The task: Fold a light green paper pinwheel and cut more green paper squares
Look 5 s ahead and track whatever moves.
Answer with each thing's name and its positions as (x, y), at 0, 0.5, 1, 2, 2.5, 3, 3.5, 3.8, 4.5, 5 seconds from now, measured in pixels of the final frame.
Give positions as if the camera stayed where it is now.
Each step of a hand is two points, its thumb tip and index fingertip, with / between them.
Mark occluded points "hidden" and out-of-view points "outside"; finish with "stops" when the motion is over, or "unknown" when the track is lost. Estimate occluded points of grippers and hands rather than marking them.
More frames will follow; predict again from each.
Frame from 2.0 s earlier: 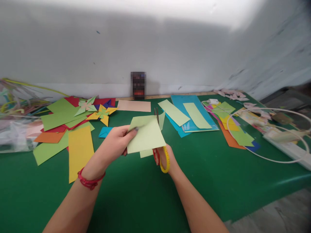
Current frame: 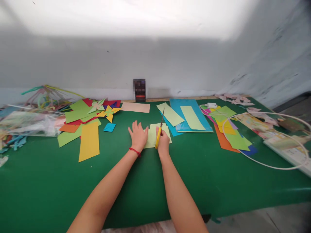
scissors with red and yellow handles: (160, 130) (160, 130) (162, 127) (158, 129) (160, 129) (160, 130) (157, 130) (155, 130) (155, 128) (155, 126)
creased light green paper sheet: (150, 138) (145, 142) (128, 128) (126, 126) (131, 128) (131, 130) (126, 133) (127, 138) (130, 130) (129, 130)
left hand: (147, 128)/(141, 123) (140, 137)/(138, 135) (131, 126)/(132, 127) (129, 123)/(128, 124) (128, 123)/(130, 126) (129, 125)/(129, 128) (132, 125)/(135, 126) (133, 133)/(139, 124) (134, 128)/(134, 131) (137, 131)/(139, 132)
right hand: (158, 128)/(158, 136) (157, 128)/(157, 136) (152, 128)/(156, 133) (147, 133)/(151, 132) (150, 132)/(154, 131) (150, 132)/(154, 132) (148, 133)/(151, 133) (146, 135)/(149, 135) unknown

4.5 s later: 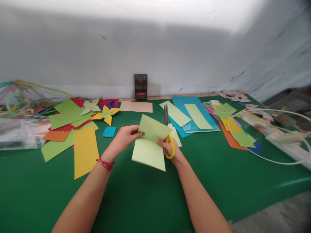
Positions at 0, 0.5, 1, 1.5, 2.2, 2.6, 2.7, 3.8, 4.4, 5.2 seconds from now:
scissors with red and yellow handles: (165, 131) (165, 129) (168, 133) (171, 133) (183, 130) (186, 131) (186, 131) (161, 136) (158, 142) (158, 142)
creased light green paper sheet: (151, 142) (150, 141) (151, 139) (153, 140) (163, 129) (165, 128) (166, 127) (131, 114) (132, 115) (145, 114)
left hand: (144, 133)/(143, 136) (148, 137)/(149, 138) (153, 142)/(153, 138) (145, 136)/(142, 138) (143, 127)/(152, 131) (159, 139)/(159, 134) (158, 138)/(158, 136) (118, 116)/(115, 126) (118, 116)/(119, 124) (129, 118)/(124, 132)

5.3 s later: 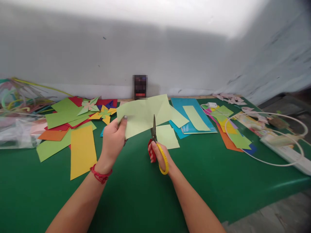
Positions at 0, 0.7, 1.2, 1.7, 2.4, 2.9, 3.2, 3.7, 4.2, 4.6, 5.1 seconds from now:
right hand: (152, 141)/(150, 150) (152, 141)/(150, 150) (152, 142)/(149, 151) (152, 142)/(150, 151) (152, 142)/(150, 152) (152, 142)/(150, 152) (152, 142)/(151, 152) (151, 143)/(153, 152) (150, 143)/(155, 153) (150, 144)/(156, 154) (151, 144)/(156, 150)

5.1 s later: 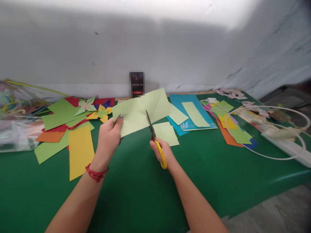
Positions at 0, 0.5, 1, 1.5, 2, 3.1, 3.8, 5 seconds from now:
creased light green paper sheet: (141, 112) (146, 117) (146, 119) (145, 120) (144, 120) (141, 121) (140, 122) (139, 122)
left hand: (124, 117)/(120, 130) (130, 119)/(126, 132) (133, 121)/(130, 133) stops
right hand: (149, 142)/(155, 148) (152, 140)/(149, 147) (152, 139)/(152, 147) (152, 139)/(154, 149) (152, 139)/(155, 149) (151, 142)/(148, 145) (151, 141)/(152, 149) (151, 139)/(155, 149)

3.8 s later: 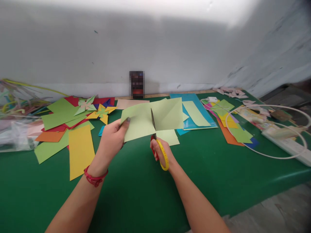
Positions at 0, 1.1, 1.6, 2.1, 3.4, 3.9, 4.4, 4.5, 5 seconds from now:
creased light green paper sheet: (139, 121) (139, 121) (138, 121) (138, 121) (144, 127) stops
light green paper square with diagonal crease: (168, 114) (167, 114) (162, 113) (161, 111) (171, 118) (168, 117) (170, 120) stops
left hand: (130, 121)/(128, 132) (132, 120)/(128, 133) (132, 120)/(128, 134) (131, 120)/(128, 132) (138, 125)/(134, 138) (139, 125)/(136, 137) (137, 125)/(135, 136) stops

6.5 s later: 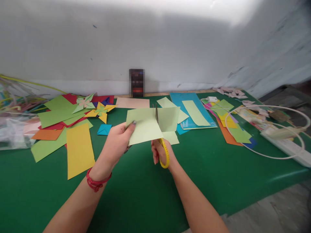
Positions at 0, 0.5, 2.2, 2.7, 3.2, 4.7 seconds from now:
creased light green paper sheet: (143, 125) (144, 125) (139, 123) (146, 126) (149, 133) (148, 142)
light green paper square with diagonal crease: (168, 119) hidden (150, 123) stops
left hand: (137, 123)/(134, 135) (137, 123)/(133, 135) (133, 121)/(128, 132) (142, 126)/(142, 134) (142, 133)/(143, 135) (142, 148)/(145, 147)
right hand: (153, 139)/(153, 146) (151, 140)/(153, 147) (151, 140)/(154, 143) (171, 130)/(168, 135) (157, 135)/(156, 137) (159, 137)/(158, 135)

